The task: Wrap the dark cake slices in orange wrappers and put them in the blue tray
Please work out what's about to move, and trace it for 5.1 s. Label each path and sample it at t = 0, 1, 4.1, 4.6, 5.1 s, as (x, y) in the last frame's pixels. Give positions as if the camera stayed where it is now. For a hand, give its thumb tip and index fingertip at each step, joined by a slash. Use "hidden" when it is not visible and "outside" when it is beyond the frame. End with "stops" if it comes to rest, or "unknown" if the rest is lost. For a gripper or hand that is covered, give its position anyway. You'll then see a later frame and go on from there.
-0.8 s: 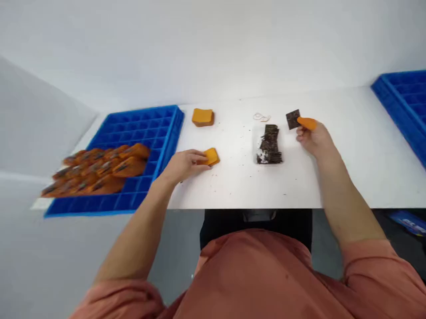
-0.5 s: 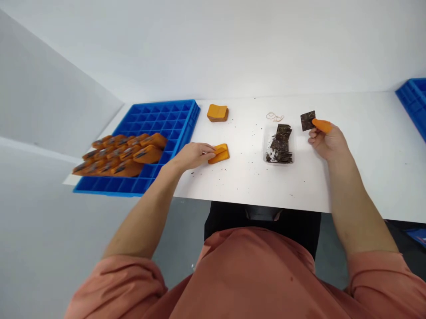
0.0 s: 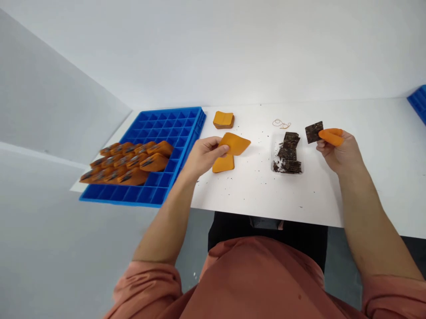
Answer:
dark cake slice: (314, 132) (272, 138) hidden hidden hidden
orange wrapper: (234, 144) (263, 139) (145, 179) (146, 179) (142, 182)
left hand: (230, 147)/(228, 149) (263, 145)/(255, 149) (133, 183)/(142, 180) (138, 181)/(145, 180) (152, 183)/(156, 180)
right hand: (316, 134)/(325, 135) (281, 136)/(280, 141) unknown

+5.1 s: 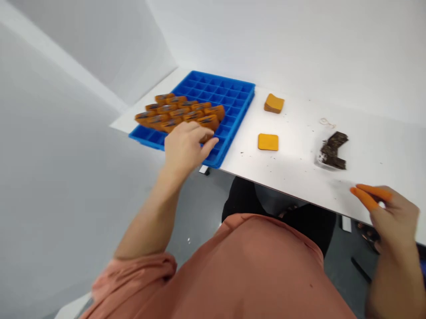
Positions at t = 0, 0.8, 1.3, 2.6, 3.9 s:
dark cake slice: hidden hidden (338, 139) (328, 160) (307, 153)
orange wrapper: (268, 142) (268, 142) (268, 142) (289, 161) (297, 161)
left hand: (217, 138)/(214, 138) (255, 165)/(253, 168) (263, 157)/(260, 157) (293, 167)/(278, 167) (301, 167)/(291, 168)
right hand: (356, 192)/(357, 187) (323, 154)/(328, 150) (340, 142)/(336, 146) (336, 163)/(332, 161) (318, 159)/(307, 157)

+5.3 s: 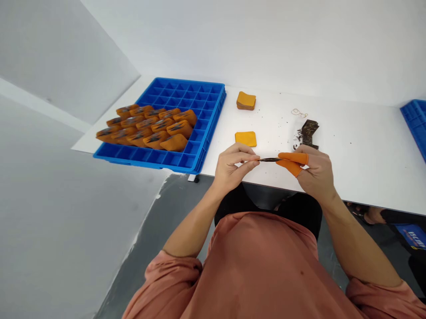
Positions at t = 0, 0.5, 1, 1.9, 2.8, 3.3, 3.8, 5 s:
orange wrapper: (267, 160) (270, 160) (265, 167) (175, 140) stops
left hand: (260, 163)/(260, 162) (265, 174)/(271, 160) (263, 168)/(263, 163) (164, 140)/(169, 141) (178, 145)/(175, 134) (225, 172)/(224, 162) (222, 173)/(222, 166) (230, 176)/(232, 171)
right hand: (279, 161)/(275, 157) (278, 162)/(272, 161) (273, 167)/(268, 167) (280, 176)/(278, 177) (287, 179)/(287, 177) (309, 146)/(311, 148) (314, 127)/(312, 125) (312, 133)/(308, 133)

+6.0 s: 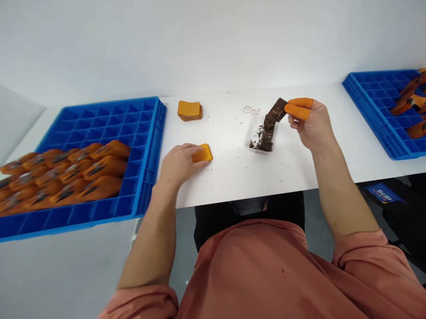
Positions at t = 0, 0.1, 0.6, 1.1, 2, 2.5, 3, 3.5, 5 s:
dark cake slice: (278, 110) (280, 108) (271, 103) (272, 104) (246, 122) (246, 125) (244, 123) (245, 132) hidden
orange wrapper: (202, 154) (202, 154) (202, 153) (197, 142) (239, 127) (241, 126) (240, 125) (242, 128) (93, 193)
left hand: (206, 160)/(203, 154) (206, 159)/(203, 157) (201, 160)/(198, 162) (194, 144)/(193, 148) (237, 134)/(233, 137) (239, 134)/(239, 134) (236, 130)/(237, 128) (237, 133)/(238, 132) (80, 196)/(93, 192)
right hand: (283, 109)/(288, 106) (285, 107)/(289, 105) (276, 100)/(279, 104) (277, 102)/(281, 106) (252, 124)/(255, 120) (250, 126)/(250, 124) (250, 128)/(248, 128) (252, 130)/(247, 130) unknown

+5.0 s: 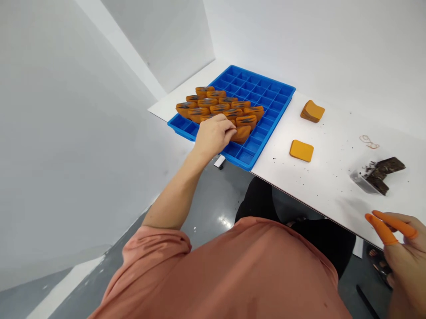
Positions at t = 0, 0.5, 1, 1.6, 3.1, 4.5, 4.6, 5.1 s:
dark cake slice: hidden hidden hidden hidden (384, 165) (404, 246) (401, 245) (387, 239)
left hand: (232, 130)/(235, 132) (232, 133)/(234, 136) (260, 155)/(255, 130) (286, 173)/(294, 162) (286, 171)/(289, 168) (297, 154)/(293, 155) (298, 157)/(293, 157) (300, 150)/(296, 154)

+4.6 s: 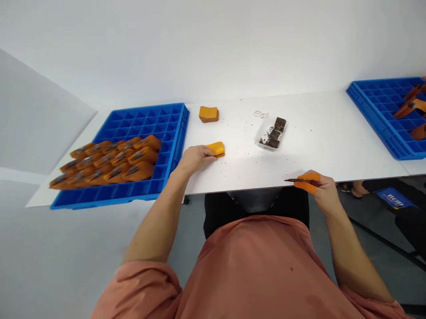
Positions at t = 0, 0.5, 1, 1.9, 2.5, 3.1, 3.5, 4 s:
dark cake slice: (296, 180) (287, 181) (242, 170) (235, 167) stops
orange wrapper: (215, 149) (213, 147) (226, 165) (231, 172) stops
left hand: (215, 157)/(214, 159) (210, 151)/(211, 156) (228, 172)/(214, 179) (231, 177)/(221, 179) (229, 176)/(226, 175) (225, 173)/(222, 174) (226, 176)/(224, 176) (225, 177)/(224, 177)
right hand: (294, 183)/(298, 181) (286, 185)/(290, 181) (245, 175)/(252, 166) (239, 171)/(235, 159) (240, 172)/(242, 168) (243, 168)/(243, 166) stops

